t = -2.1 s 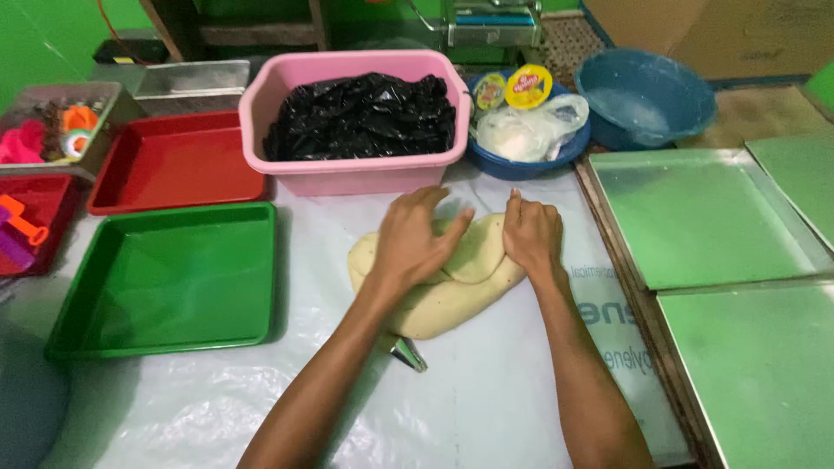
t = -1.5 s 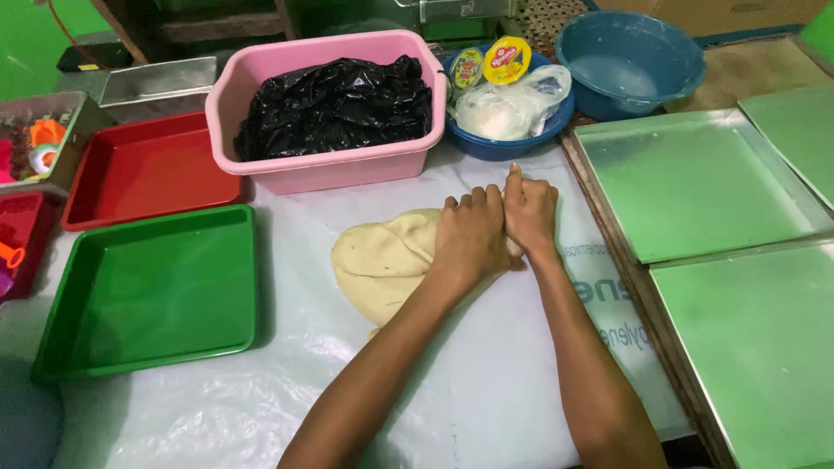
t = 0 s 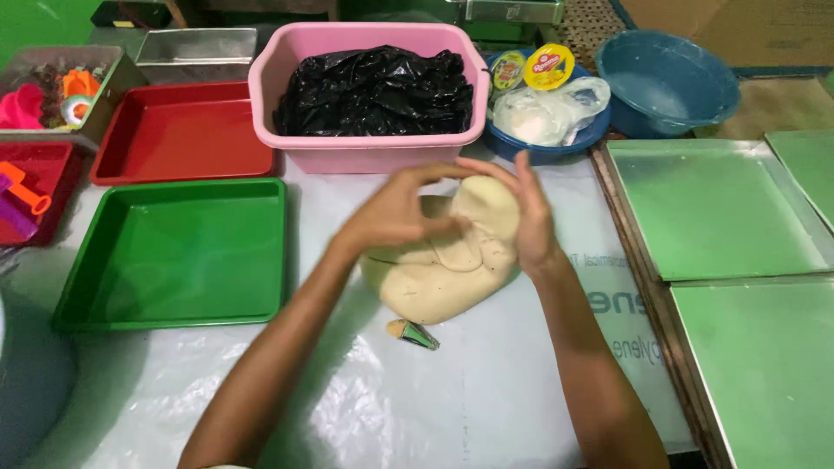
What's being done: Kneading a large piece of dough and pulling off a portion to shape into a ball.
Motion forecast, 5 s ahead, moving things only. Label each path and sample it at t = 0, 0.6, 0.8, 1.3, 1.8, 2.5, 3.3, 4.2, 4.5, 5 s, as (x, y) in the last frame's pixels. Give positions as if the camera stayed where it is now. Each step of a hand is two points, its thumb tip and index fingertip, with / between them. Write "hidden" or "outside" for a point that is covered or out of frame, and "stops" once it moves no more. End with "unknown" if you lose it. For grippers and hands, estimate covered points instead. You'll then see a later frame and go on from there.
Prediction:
large lump of pale dough: (446, 258) (419, 266) (419, 268) (430, 261) (431, 260) (430, 259) (437, 263) (434, 261) stops
left hand: (461, 231)/(476, 175) (403, 147)/(421, 155) (421, 158)/(423, 170) (426, 196)/(411, 205) (421, 187)/(412, 205) (403, 186)/(400, 209) (402, 201)/(390, 221) (400, 201)/(391, 209) (442, 202)/(429, 209) (438, 185)/(424, 212)
right hand: (530, 157)/(460, 161) (377, 242)/(413, 193) (366, 249)/(409, 191) (429, 187)/(434, 194) (419, 168)/(433, 201) (413, 181)/(424, 194) (387, 182)/(420, 214) (382, 211)/(404, 181) (408, 182)/(410, 171) (436, 168)/(442, 207)

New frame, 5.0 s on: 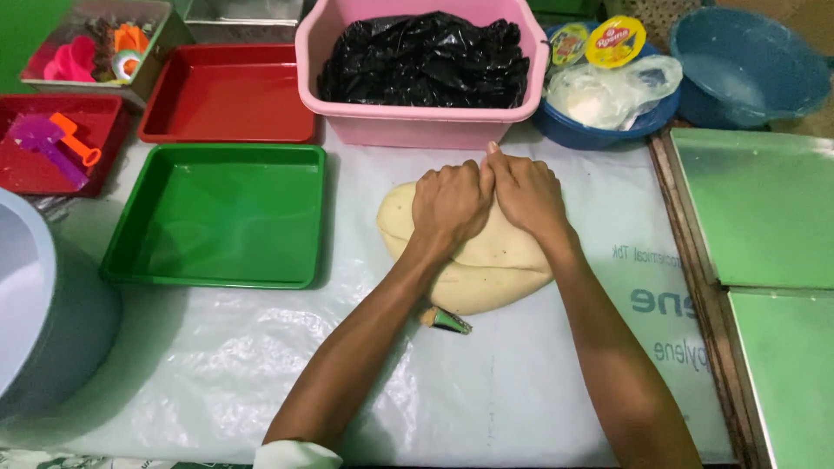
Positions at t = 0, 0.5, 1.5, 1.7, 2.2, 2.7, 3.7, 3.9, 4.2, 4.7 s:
large lump of pale dough: (472, 248) (481, 239) (483, 237) (482, 234) (477, 242) (482, 238) (473, 241) (473, 242) (470, 241) (466, 244)
left hand: (489, 165)/(470, 193) (492, 172)/(479, 186) (491, 249)/(485, 142) (469, 245)/(439, 139) (475, 249)/(439, 166) (467, 205)/(442, 176) (480, 164)/(465, 192) (451, 154)/(468, 177) (442, 156)/(468, 175) (454, 155)/(464, 187)
right hand: (487, 146)/(488, 188) (515, 227)/(529, 159) (527, 281)/(534, 173) (524, 271)/(542, 164) (457, 189)/(455, 149) (444, 151)/(463, 183) (502, 127)/(495, 176) (488, 137)/(486, 188) (477, 137)/(474, 192) (485, 106)/(469, 168)

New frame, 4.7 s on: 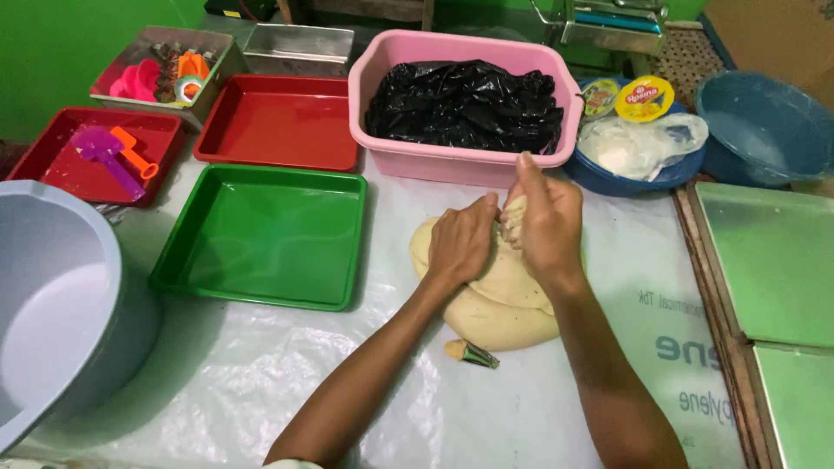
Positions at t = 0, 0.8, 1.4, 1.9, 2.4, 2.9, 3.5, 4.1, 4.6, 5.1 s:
small portion of pale dough: (516, 219) (511, 207) (497, 215) (491, 237) (486, 238) (539, 243) (522, 239) (504, 227) (479, 227) (480, 228)
left hand: (491, 199)/(495, 228) (476, 189)/(489, 172) (527, 210)/(514, 177) (486, 186)/(511, 236) (492, 189)/(496, 249) (503, 181)/(542, 230) (494, 181)/(524, 181) (529, 238)/(527, 188) (490, 191)/(504, 211) (487, 181)/(501, 224)
right hand: (528, 159)/(507, 214) (522, 214)/(522, 178) (503, 236)/(512, 217) (533, 219)/(519, 199) (511, 233)/(512, 210) (528, 213)/(521, 205) (530, 215)/(516, 228) (498, 247)/(520, 178) (578, 207)/(574, 197) (521, 247)/(518, 223)

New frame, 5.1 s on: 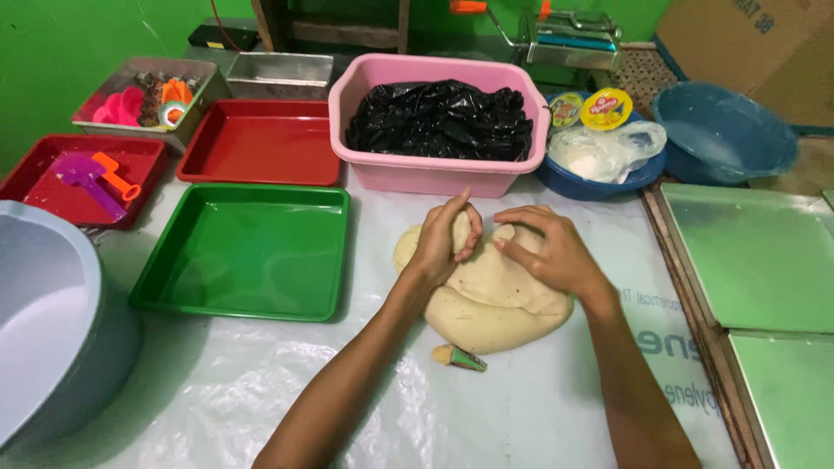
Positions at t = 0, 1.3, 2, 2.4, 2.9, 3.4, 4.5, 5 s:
small portion of pale dough: (460, 232) (450, 224) (464, 230) (468, 225) (470, 224) (467, 221) (472, 234) (502, 241)
left hand: (463, 187)/(480, 227) (445, 186)/(470, 215) (475, 193)/(484, 217) (500, 213)/(488, 213) (495, 217)/(505, 207) (498, 220)/(502, 209) (477, 189)/(488, 239) (451, 186)/(511, 210)
right hand: (500, 247)/(495, 225) (487, 240)/(478, 227) (499, 218)/(492, 206) (482, 238)/(480, 224) (515, 219)/(505, 189) (515, 220)/(505, 189) (492, 225)/(484, 206) (489, 203)/(471, 226)

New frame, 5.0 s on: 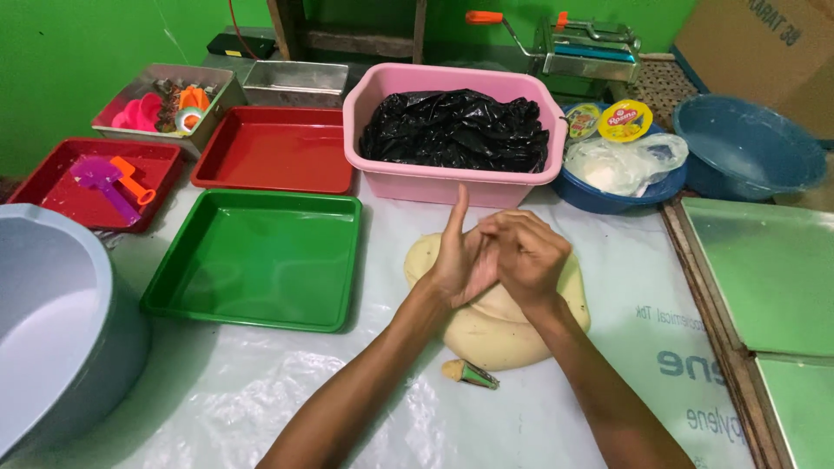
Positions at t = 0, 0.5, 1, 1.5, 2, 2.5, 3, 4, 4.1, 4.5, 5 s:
small portion of pale dough: (511, 251) (503, 249) (493, 243) (491, 256) (493, 254) (495, 253) (493, 252) (497, 241) (493, 243) (490, 244) (485, 250)
left hand: (460, 194)/(521, 220) (486, 209)/(508, 196) (523, 229)/(528, 220) (515, 226)/(514, 264) (505, 232)/(516, 209) (500, 238)/(506, 211) (458, 197)/(497, 196) (525, 235)/(527, 219) (525, 228)/(531, 223) (512, 220)/(521, 227) (486, 214)/(507, 239)
right hand: (498, 213)/(480, 235) (530, 203)/(498, 234) (520, 227)/(525, 181) (553, 210)/(521, 201) (553, 207)/(520, 197) (545, 206)/(523, 197) (486, 224)/(480, 219) (518, 229)/(517, 181) (542, 220)/(536, 196) (554, 213)/(535, 203) (540, 218)/(518, 206)

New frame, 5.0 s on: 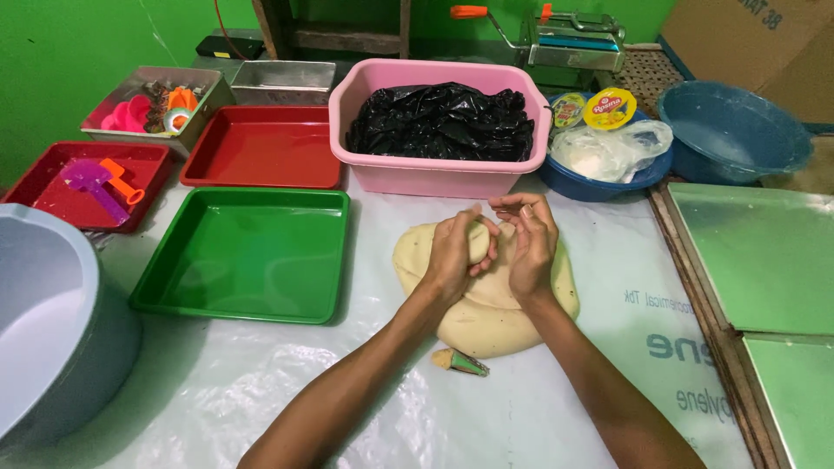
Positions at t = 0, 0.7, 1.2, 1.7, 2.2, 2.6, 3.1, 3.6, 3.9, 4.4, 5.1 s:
small portion of pale dough: (476, 242) (472, 225) (473, 220) (490, 230) (489, 239) (495, 233) (492, 222) (491, 235) (487, 237) (495, 231) (485, 242)
left hand: (475, 207)/(497, 231) (479, 208)/(484, 206) (470, 197)/(472, 195) (492, 223)/(479, 195) (492, 217)/(480, 194) (502, 227)/(482, 195) (500, 224)/(480, 185) (494, 221)/(481, 187) (490, 222)/(481, 194) (503, 236)/(491, 199) (490, 219)/(485, 195)
right hand: (527, 208)/(506, 197) (487, 227)/(482, 200) (460, 232)/(481, 190) (474, 240)/(487, 184) (468, 250)/(473, 202) (477, 228)/(480, 214) (476, 241)/(481, 189) (468, 244)/(482, 204) (464, 240)/(469, 204) (471, 233)/(493, 211) (462, 247)/(482, 218)

